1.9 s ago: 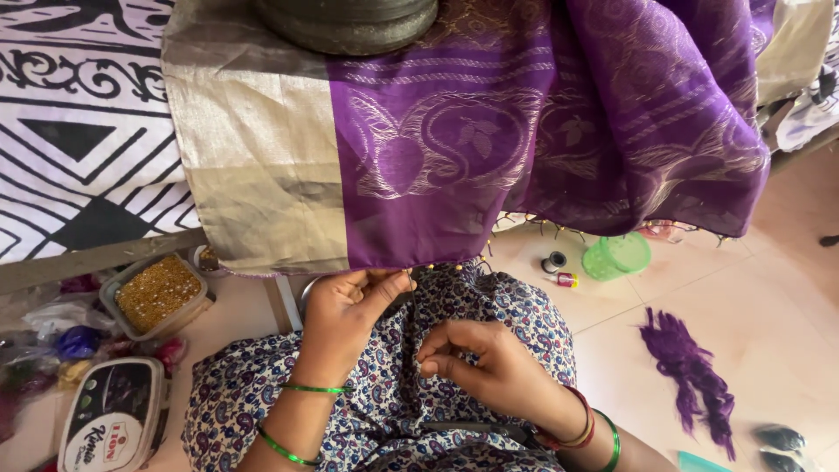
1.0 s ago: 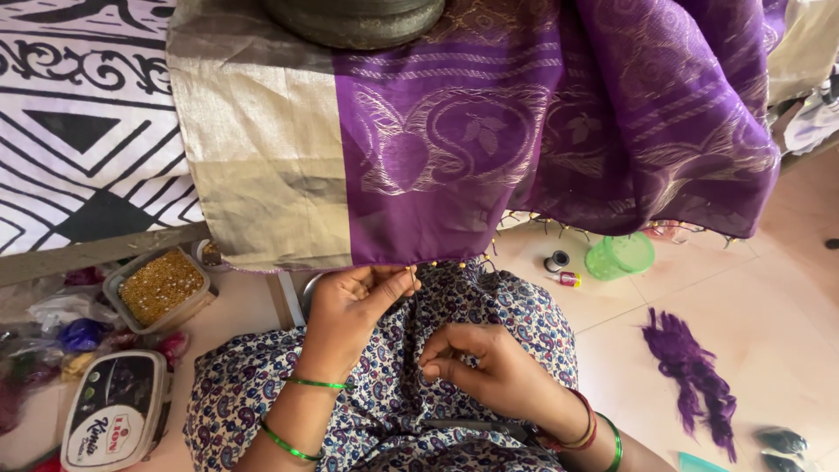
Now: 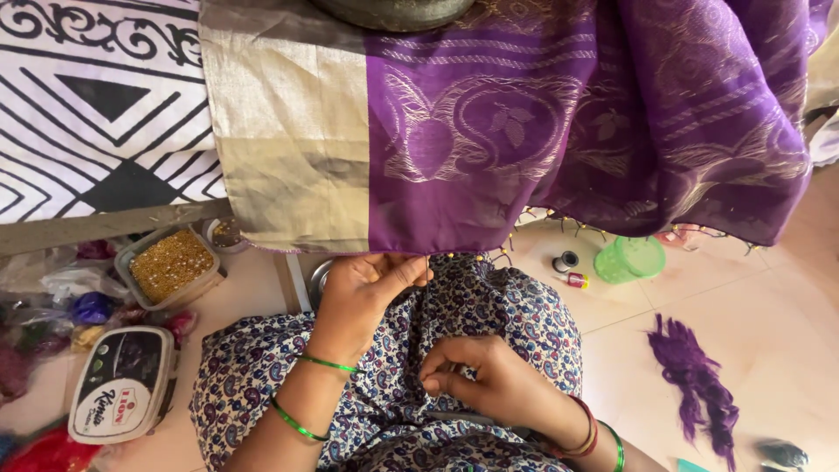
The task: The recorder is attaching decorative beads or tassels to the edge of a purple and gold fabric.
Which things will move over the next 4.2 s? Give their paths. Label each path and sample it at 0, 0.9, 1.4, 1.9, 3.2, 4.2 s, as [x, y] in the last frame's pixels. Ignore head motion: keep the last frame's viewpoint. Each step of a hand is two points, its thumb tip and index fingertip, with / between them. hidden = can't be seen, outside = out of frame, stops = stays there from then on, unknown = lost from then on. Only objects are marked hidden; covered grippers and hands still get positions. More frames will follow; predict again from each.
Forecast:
needle with dark thread: [422, 367] [430, 294] [425, 299] [421, 311] [421, 280] [408, 285]
small gold bead: [427, 260] [421, 300] [420, 304] [419, 312] [424, 271] hidden
left hand: [418, 265]/[425, 265] [414, 314]/[415, 303] [416, 317]/[416, 305] [415, 322]/[415, 313] [406, 286]/[416, 282] [407, 289]/[403, 281]
right hand: [430, 384]/[430, 380] [460, 299]/[440, 284] [460, 303]/[433, 293] [438, 321]/[426, 309] [427, 289]/[426, 280] [433, 290]/[399, 254]

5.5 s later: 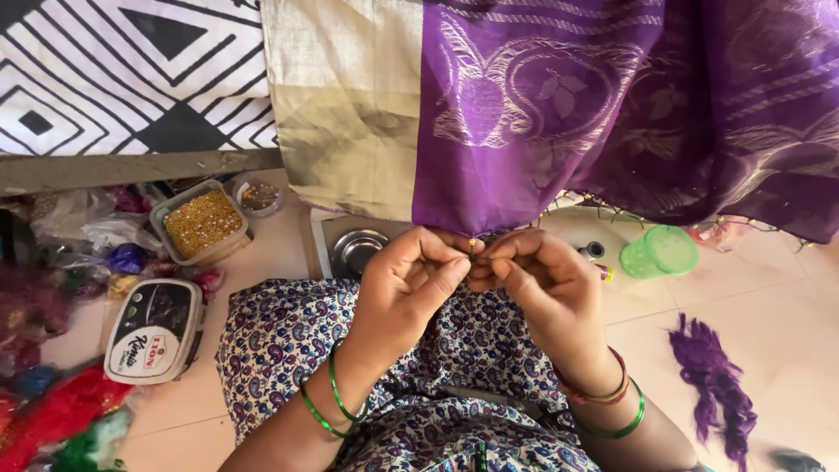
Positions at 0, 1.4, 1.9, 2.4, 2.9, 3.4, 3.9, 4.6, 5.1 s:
purple and gold saree: [551, 94] [558, 102] [559, 98] [557, 101] [549, 100] [541, 106] [541, 109] [560, 93] [560, 93]
black-handled scissors: [514, 403] [514, 403] [514, 403] [514, 403] [514, 403] [514, 403] [558, 444] [547, 338] [575, 368]
needle with dark thread: [480, 257] [483, 266] [470, 253] [477, 265] [472, 250] [433, 233] [445, 221] [432, 223] [425, 240]
small gold bead: [473, 243] [473, 247] [473, 247] [473, 247] [473, 247] [441, 227] [456, 219] [463, 211] [463, 211]
left hand: [462, 266]/[458, 265] [460, 283]/[478, 265] [462, 264]/[462, 252] [469, 271]/[463, 262] [448, 257]/[444, 257] [427, 235]/[427, 230] [442, 222]/[444, 221] [432, 230]/[427, 231] [425, 240]/[417, 238]
right hand: [503, 267]/[496, 257] [493, 279]/[501, 270] [482, 258]/[484, 246] [482, 279]/[483, 259] [507, 249]/[494, 254] [525, 402]/[518, 393] outside/[579, 448] [525, 368]/[556, 354] [570, 409]/[581, 383]

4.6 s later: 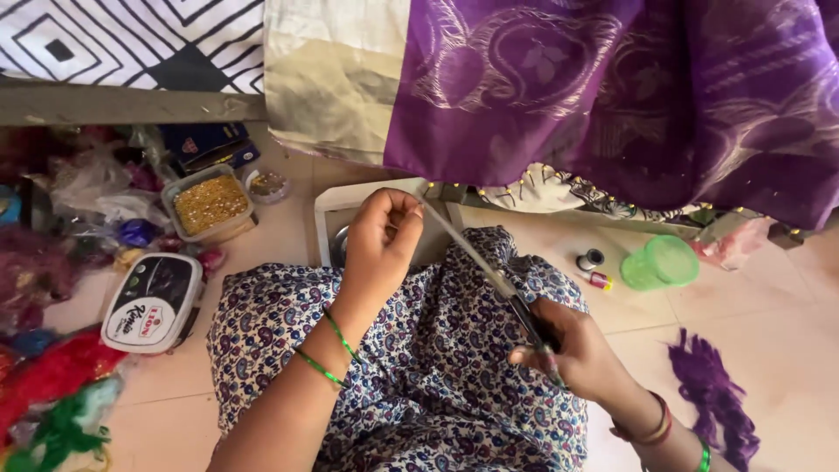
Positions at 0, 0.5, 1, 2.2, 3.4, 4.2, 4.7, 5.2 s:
black-handled scissors: [509, 294] [541, 333] hidden hidden hidden hidden hidden hidden
needle with dark thread: [422, 205] [415, 222] hidden [500, 344] [538, 334] [514, 336] [524, 338] [493, 314]
left hand: [422, 211]/[417, 213] [415, 222]/[408, 220] [524, 352]/[517, 346] [471, 305]/[477, 310] [377, 259]/[373, 244] [371, 261]/[370, 255] [394, 244]/[390, 246] [472, 313]/[479, 303]
right hand: [511, 357]/[544, 345] [555, 402]/[568, 377] [534, 347]/[514, 320] [514, 357]/[503, 356] [546, 344]/[543, 336] [522, 343]/[518, 334] [537, 339]/[539, 318] [500, 328]/[502, 316]

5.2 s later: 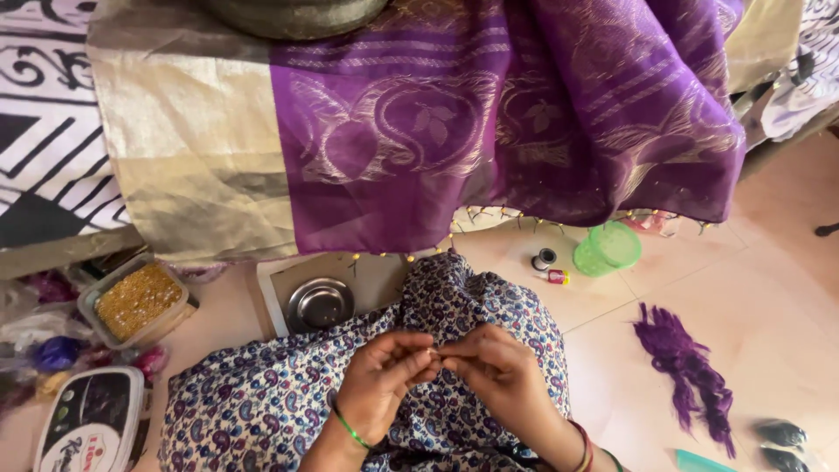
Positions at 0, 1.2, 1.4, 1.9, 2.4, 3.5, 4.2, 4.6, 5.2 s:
purple and gold saree: [426, 121] [426, 121] [426, 121] [426, 121] [441, 140] [433, 136] [425, 137] [432, 139] [435, 135]
needle with dark thread: [439, 354] [430, 362] [435, 370] [458, 316] [362, 284] [360, 305] [332, 288] [330, 281] [361, 313]
small gold bead: [433, 351] [427, 359] hidden hidden hidden hidden hidden hidden [358, 281]
left hand: [421, 355]/[427, 342] [415, 363]/[419, 350] [419, 368]/[425, 360] [416, 348]/[421, 350] [348, 270]/[357, 285] [349, 283]/[353, 289] [319, 281]/[333, 312] [327, 281]/[343, 309] [351, 291]/[360, 286]
right hand: [448, 366]/[447, 354] [447, 372]/[439, 360] [436, 385]/[431, 344] [477, 305]/[473, 309] [368, 278]/[359, 290] [379, 311]/[369, 310] [365, 305]/[340, 292] [361, 299]/[336, 288] [378, 324]/[375, 316]

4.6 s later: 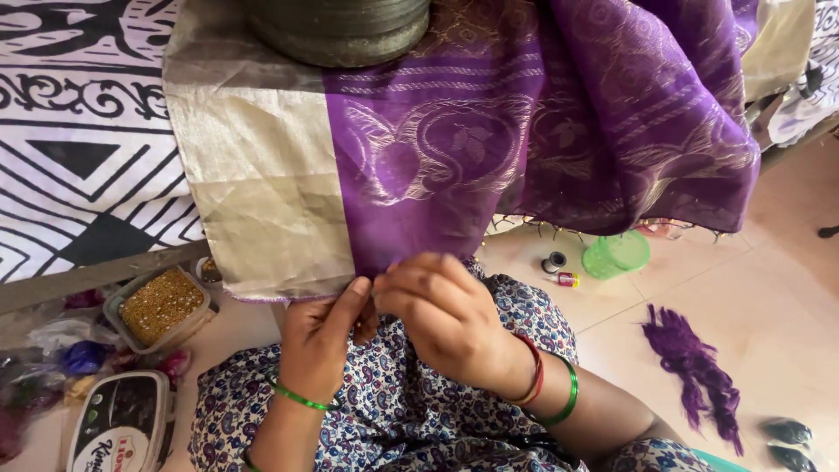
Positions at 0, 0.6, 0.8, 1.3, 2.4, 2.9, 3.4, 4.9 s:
needle with dark thread: [374, 285] [394, 316] [402, 307] [397, 297] [382, 312] [376, 325] [389, 298] [393, 321]
left hand: [359, 284]/[375, 311] [381, 294]/[389, 289] [383, 294]/[385, 290] [390, 297]/[392, 289] [382, 319]/[385, 308] [360, 283]/[366, 299] [372, 299]/[384, 297] [376, 300]/[380, 297]
right hand: [402, 302]/[382, 291] [415, 326]/[412, 319] [431, 305]/[426, 301] [428, 305]/[407, 297] [410, 318]/[388, 305] [391, 344]/[387, 334] [404, 300]/[402, 292] [412, 352]/[410, 354]

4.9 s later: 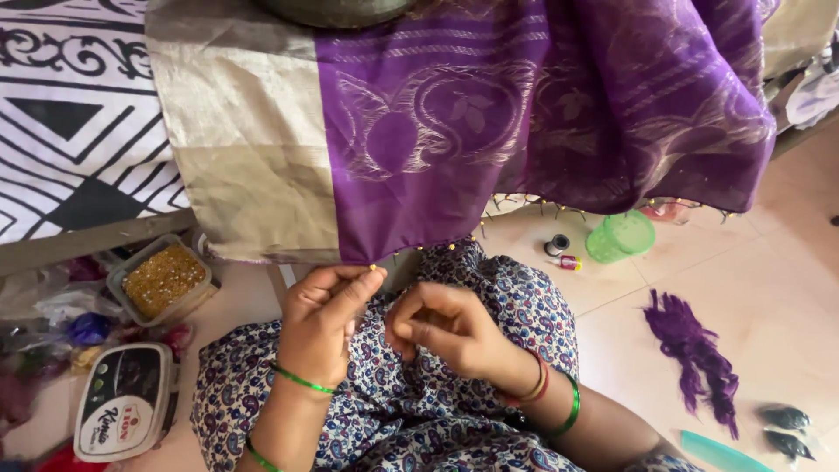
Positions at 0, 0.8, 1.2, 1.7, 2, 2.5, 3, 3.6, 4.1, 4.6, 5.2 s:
purple and gold saree: [461, 118] [457, 116] [446, 122] [462, 126] [448, 129] [445, 116] [451, 122] [448, 121] [441, 126] [447, 133] [439, 125]
needle with dark thread: [387, 299] [380, 278] [375, 285] [350, 290] [341, 281] [397, 289] [398, 273] [395, 283] [386, 300] [354, 299] [396, 291]
left hand: [369, 278]/[374, 275] [383, 291]/[380, 285] [370, 294]/[371, 276] [362, 294]/[351, 282] [346, 289]/[340, 284] [390, 291]/[384, 286] [373, 288]/[368, 288] [371, 295]/[368, 295] [375, 319]/[381, 298] [361, 307]/[351, 300] [388, 298]/[378, 291]
right hand: [404, 331]/[403, 332] [383, 276]/[377, 272] [403, 299]/[380, 281] [396, 296]/[341, 265] [366, 305]/[334, 278] [407, 296]/[397, 279] [428, 262]/[416, 262] [426, 277]/[421, 277] [420, 320]/[394, 311] [378, 326]/[356, 305] [410, 295]/[402, 283]

